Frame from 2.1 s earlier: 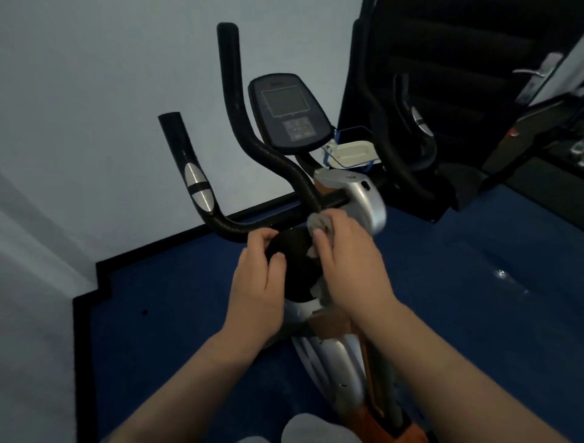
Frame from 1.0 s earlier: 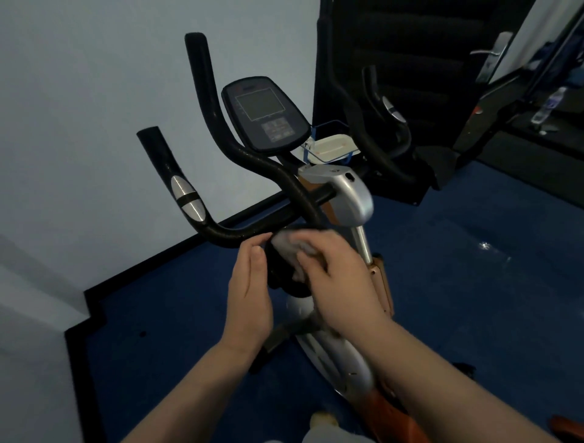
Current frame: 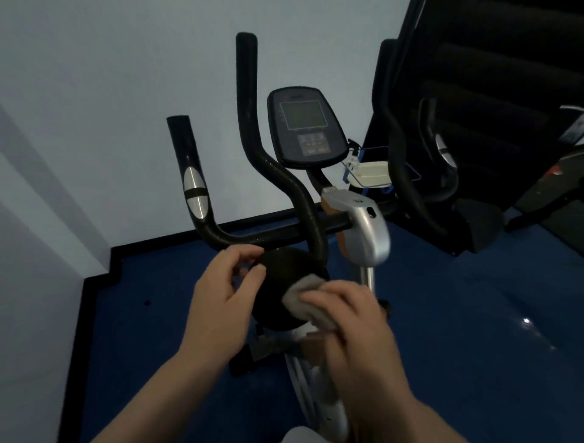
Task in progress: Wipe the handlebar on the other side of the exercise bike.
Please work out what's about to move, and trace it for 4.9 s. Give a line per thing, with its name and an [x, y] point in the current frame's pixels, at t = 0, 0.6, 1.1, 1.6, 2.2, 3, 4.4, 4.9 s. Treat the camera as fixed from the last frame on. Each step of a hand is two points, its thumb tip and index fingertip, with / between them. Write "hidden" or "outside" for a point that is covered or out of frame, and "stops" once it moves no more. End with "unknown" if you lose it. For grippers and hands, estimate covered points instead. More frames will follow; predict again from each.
grey cloth: [308, 301] [321, 237] [329, 236] [312, 205] [315, 226] [279, 179] [245, 50] [253, 102]
left hand: [260, 263]/[269, 252] [273, 223]/[276, 215] [269, 225]/[276, 221] [266, 222]/[272, 217] [268, 224]/[277, 220] [186, 109]/[198, 97] [196, 99]/[204, 134] [200, 106]/[201, 137]
right hand: [319, 320]/[300, 292] [317, 246]/[315, 234] [319, 239]/[319, 236] [302, 205]/[309, 206] [309, 232]/[310, 226] [283, 188]/[275, 179] [239, 24]/[236, 13] [254, 103]/[252, 93]

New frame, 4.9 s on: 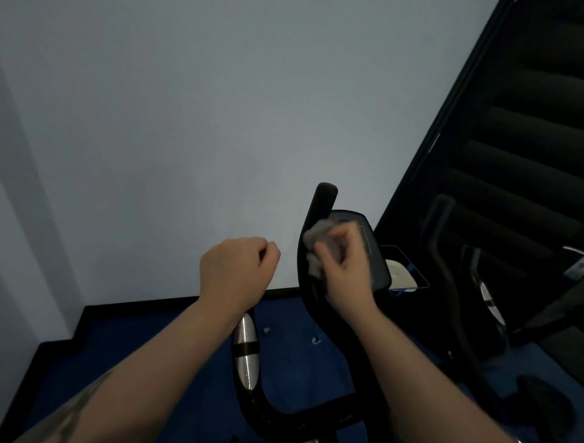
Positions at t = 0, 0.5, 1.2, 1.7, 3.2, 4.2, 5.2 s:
grey cloth: [322, 245] [310, 269] [297, 228] [319, 249] [376, 362] outside [385, 388]
left hand: [268, 242]/[259, 272] [268, 241]/[257, 269] [268, 241]/[257, 270] [266, 243]/[256, 274] outside/[373, 440] [364, 441]/[353, 411] [337, 438]/[335, 407]
right hand: [320, 244]/[325, 239] [308, 257]/[304, 246] [300, 239]/[295, 233] [325, 234]/[318, 233] [363, 356]/[371, 354] outside [390, 391]/[376, 374]

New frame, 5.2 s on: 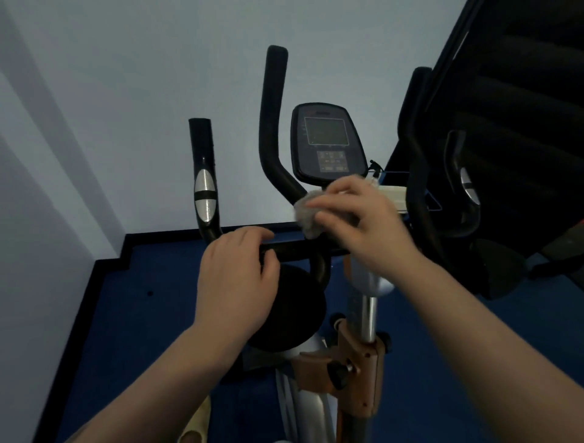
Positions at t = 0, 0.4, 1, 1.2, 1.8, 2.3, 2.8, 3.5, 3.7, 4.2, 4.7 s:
grey cloth: [312, 214] [281, 244] [245, 248] [223, 249] [190, 189] [195, 167] [183, 133] [194, 198] [201, 208] [204, 176] [188, 176]
left hand: [270, 250]/[274, 234] [257, 254]/[245, 219] [201, 238]/[202, 194] [194, 230]/[202, 185] [163, 156]/[183, 129] [177, 129]/[196, 112] [149, 113]/[156, 94] [182, 154]/[199, 137] [185, 161]/[203, 147] [189, 140]/[204, 118] [192, 129]/[208, 118]
right hand: [315, 216]/[306, 204] [283, 254]/[270, 243] [238, 250]/[236, 230] [214, 238]/[226, 237] [186, 175]/[212, 170] [202, 149]/[206, 167] [186, 116]/[191, 97] [193, 184]/[205, 182] [202, 165]/[208, 177] [190, 176]/[216, 170] [182, 163]/[219, 159]

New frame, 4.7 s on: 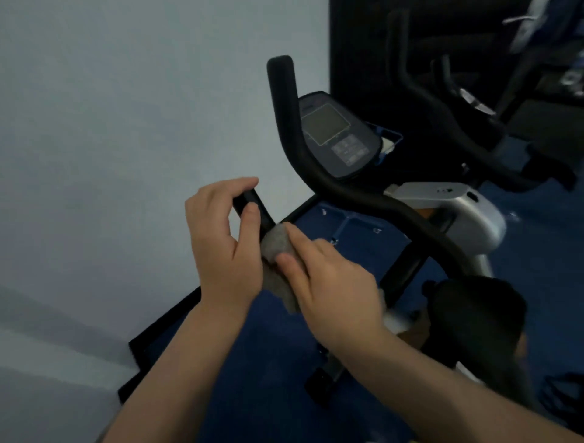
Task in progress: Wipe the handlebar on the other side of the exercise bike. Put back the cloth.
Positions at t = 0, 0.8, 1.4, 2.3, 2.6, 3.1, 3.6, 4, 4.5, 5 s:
grey cloth: [279, 260] [370, 270] [390, 257] [312, 265] [270, 189] [297, 261] outside outside hidden hidden
left hand: [245, 205]/[255, 182] [264, 235]/[263, 197] [260, 240]/[261, 199] [226, 227]/[228, 187] [205, 209]/[219, 182] [253, 282]/[264, 233] outside outside outside unknown
right hand: [278, 252]/[285, 219] [378, 268]/[427, 272] [416, 239]/[422, 255] [302, 265]/[318, 250] [256, 192]/[267, 185] [289, 280]/[302, 250] outside outside unknown

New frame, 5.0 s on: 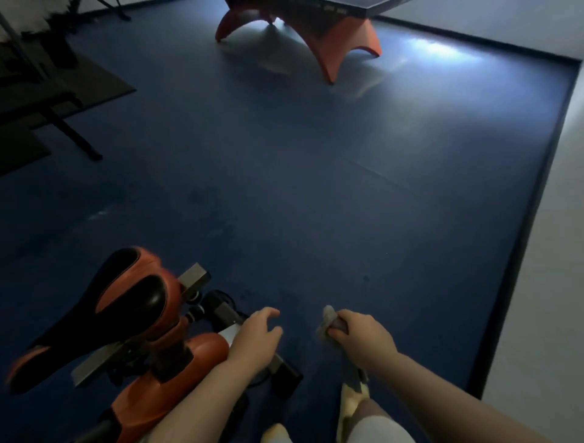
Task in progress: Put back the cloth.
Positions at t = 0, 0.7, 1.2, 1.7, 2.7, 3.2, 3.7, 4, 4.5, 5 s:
grey cloth: [335, 332] [348, 203] [264, 174] [182, 170] [51, 167] outside outside outside outside outside
left hand: [278, 325]/[279, 310] [309, 218]/[305, 213] [225, 190]/[220, 188] [159, 201]/[154, 202] [47, 204]/[41, 212] outside outside outside outside outside
right hand: [329, 326]/[333, 326] [346, 199]/[349, 202] [259, 172]/[262, 172] [176, 168]/[182, 170] [40, 166]/[47, 170] outside outside outside outside outside

